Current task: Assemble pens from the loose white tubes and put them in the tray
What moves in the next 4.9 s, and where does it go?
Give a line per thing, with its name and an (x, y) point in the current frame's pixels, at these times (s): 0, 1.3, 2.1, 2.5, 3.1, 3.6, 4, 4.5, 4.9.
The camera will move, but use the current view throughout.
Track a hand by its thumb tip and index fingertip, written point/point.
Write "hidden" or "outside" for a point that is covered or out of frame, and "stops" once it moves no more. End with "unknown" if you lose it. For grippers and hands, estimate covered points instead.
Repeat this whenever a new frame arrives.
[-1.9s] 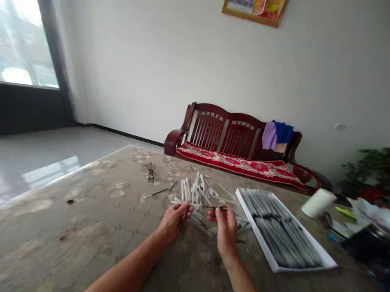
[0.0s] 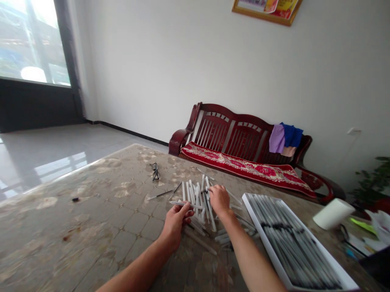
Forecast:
translucent white pen barrel: (182, 203) (192, 208) (193, 209) (194, 211) stops
small pen tip: (208, 189) (212, 215) (212, 216) hidden hidden hidden hidden hidden hidden
left hand: (192, 202)/(188, 205) (200, 208)/(196, 208) (200, 209)/(197, 210) (202, 212)/(198, 212) (203, 213)/(198, 212) (202, 211)/(198, 212) (203, 211)/(199, 212) (206, 216)/(202, 215) (199, 206)/(197, 215)
right hand: (211, 191)/(208, 189) (212, 216)/(211, 215) (213, 218)/(212, 216) (216, 215)/(212, 225) (214, 215)/(213, 225) (214, 215)/(210, 224) (212, 216)/(211, 226) (212, 212)/(213, 231) (215, 216)/(214, 229)

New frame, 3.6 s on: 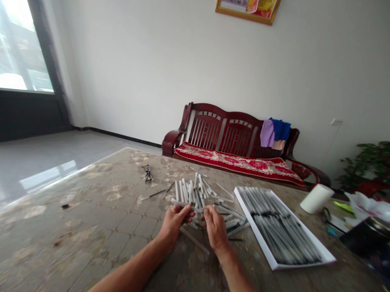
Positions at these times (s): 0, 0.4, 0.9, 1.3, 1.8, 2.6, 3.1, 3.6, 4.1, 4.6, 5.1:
translucent white pen barrel: (186, 207) (186, 207) (186, 207) (188, 207) (178, 201) (179, 201) (178, 202) (179, 200) (190, 209) (193, 211) (196, 216)
clear pen cap with black clip: hidden hidden hidden hidden hidden hidden (204, 210) (214, 206) (211, 212) (211, 214) (208, 218)
left hand: (193, 206)/(190, 207) (193, 206)/(191, 208) (196, 209)/(193, 209) (190, 201)/(189, 210) (185, 200)/(185, 202) (185, 199)/(183, 203) (185, 198)/(182, 205) (184, 200)/(185, 205) (191, 212)/(196, 207) (192, 215)/(197, 210) (193, 220)/(193, 224)
right hand: (205, 209)/(203, 218) (203, 209)/(203, 219) (203, 206)/(205, 224) (205, 209)/(205, 222) (213, 195)/(210, 194) (211, 194)/(208, 191) (206, 213)/(202, 209) (213, 209)/(210, 207) (209, 214)/(207, 211) (210, 213)/(206, 212) (207, 218)/(204, 218)

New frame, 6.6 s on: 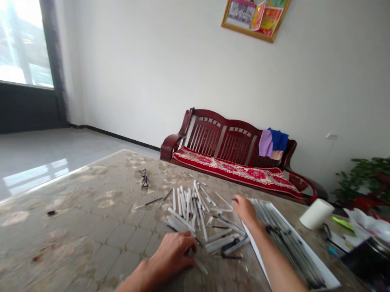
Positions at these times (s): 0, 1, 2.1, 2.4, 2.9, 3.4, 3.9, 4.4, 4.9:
translucent white pen barrel: (194, 260) hidden (166, 212) (168, 211) (170, 213) (174, 213) (184, 226) (167, 213) (172, 214)
thin black pen refill: hidden hidden hidden hidden (201, 221) (197, 228) hidden hidden hidden
left hand: (191, 263)/(195, 255) (198, 245)/(196, 252) (172, 207)/(175, 214) (180, 210)/(179, 221) (178, 208)/(177, 217) (181, 210)/(180, 217) (201, 231)/(199, 241) (180, 209)/(177, 216) (185, 211)/(183, 216)
right hand: (235, 201)/(232, 200) (223, 193)/(220, 190) (204, 215)/(201, 213) (199, 217)/(199, 211) (208, 229)/(206, 229) (207, 236)/(204, 238) unknown

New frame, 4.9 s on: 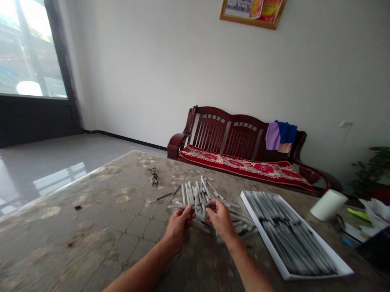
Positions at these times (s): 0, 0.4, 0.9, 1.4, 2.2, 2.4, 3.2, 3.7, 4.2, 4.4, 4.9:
translucent white pen barrel: (182, 207) (187, 209) (188, 210) (191, 212) (191, 213) (191, 214) (192, 212) (199, 218) (191, 208) (191, 207) (193, 211)
left hand: (193, 204)/(192, 209) (198, 208)/(196, 210) (200, 210)/(199, 212) (203, 213)/(201, 214) (203, 214)/(202, 217) (203, 214)/(202, 217) (205, 218)/(203, 218) (199, 220)/(201, 218) (195, 205)/(193, 208) (194, 205)/(193, 206) (197, 208)/(195, 208)
right hand: (206, 208)/(204, 205) (208, 212)/(210, 211) (208, 213)/(208, 213) (212, 213)/(209, 224) (213, 214)/(210, 229) (210, 216)/(210, 227) (210, 214)/(209, 232) (217, 216)/(213, 229) (221, 216)/(217, 215) (222, 213)/(221, 212) (213, 217)/(208, 213)

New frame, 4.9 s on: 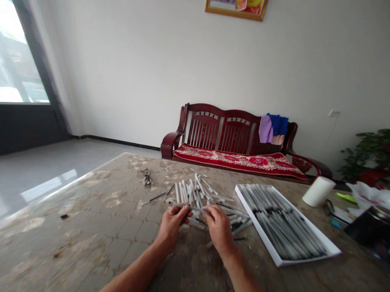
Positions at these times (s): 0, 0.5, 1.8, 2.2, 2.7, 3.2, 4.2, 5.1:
translucent white pen barrel: (186, 208) (192, 211) (266, 213) hidden hidden hidden hidden hidden
translucent white pen barrel: hidden hidden hidden hidden (187, 211) (183, 205) (180, 206) (175, 202)
left hand: (190, 206)/(189, 206) (192, 209)/(191, 208) (194, 222)/(192, 232) (195, 224)/(193, 232) (193, 208)/(196, 208) (185, 204)/(185, 205) (183, 205)/(182, 207) (175, 202)/(175, 202)
right hand: (207, 213)/(201, 210) (203, 210)/(203, 211) (256, 212)/(253, 214) (230, 209)/(228, 210) (201, 212)/(202, 210) (221, 214)/(218, 216) (223, 201)/(223, 203) (203, 193)/(200, 192)

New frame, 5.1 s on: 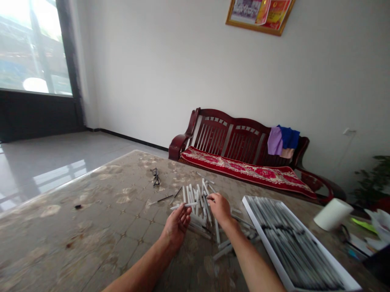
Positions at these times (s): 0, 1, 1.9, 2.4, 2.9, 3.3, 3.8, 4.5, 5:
translucent white pen barrel: (183, 206) (185, 206) (190, 209) (193, 211) (194, 212) (194, 213) (195, 214) (195, 215) (200, 217)
left hand: (183, 205)/(184, 206) (185, 205)/(185, 207) (195, 209)/(193, 208) (198, 210)/(194, 209) (200, 213)/(196, 212) (200, 213)/(197, 213) (201, 213)/(197, 214) (202, 215)/(198, 215) (208, 220)/(203, 218)
right hand: (211, 200)/(207, 198) (209, 197)/(206, 197) (211, 211)/(212, 209) (213, 215)/(211, 214) (214, 215)/(210, 221) (212, 217)/(212, 225) (216, 213)/(213, 229) (214, 212)/(212, 231) (212, 217)/(211, 229)

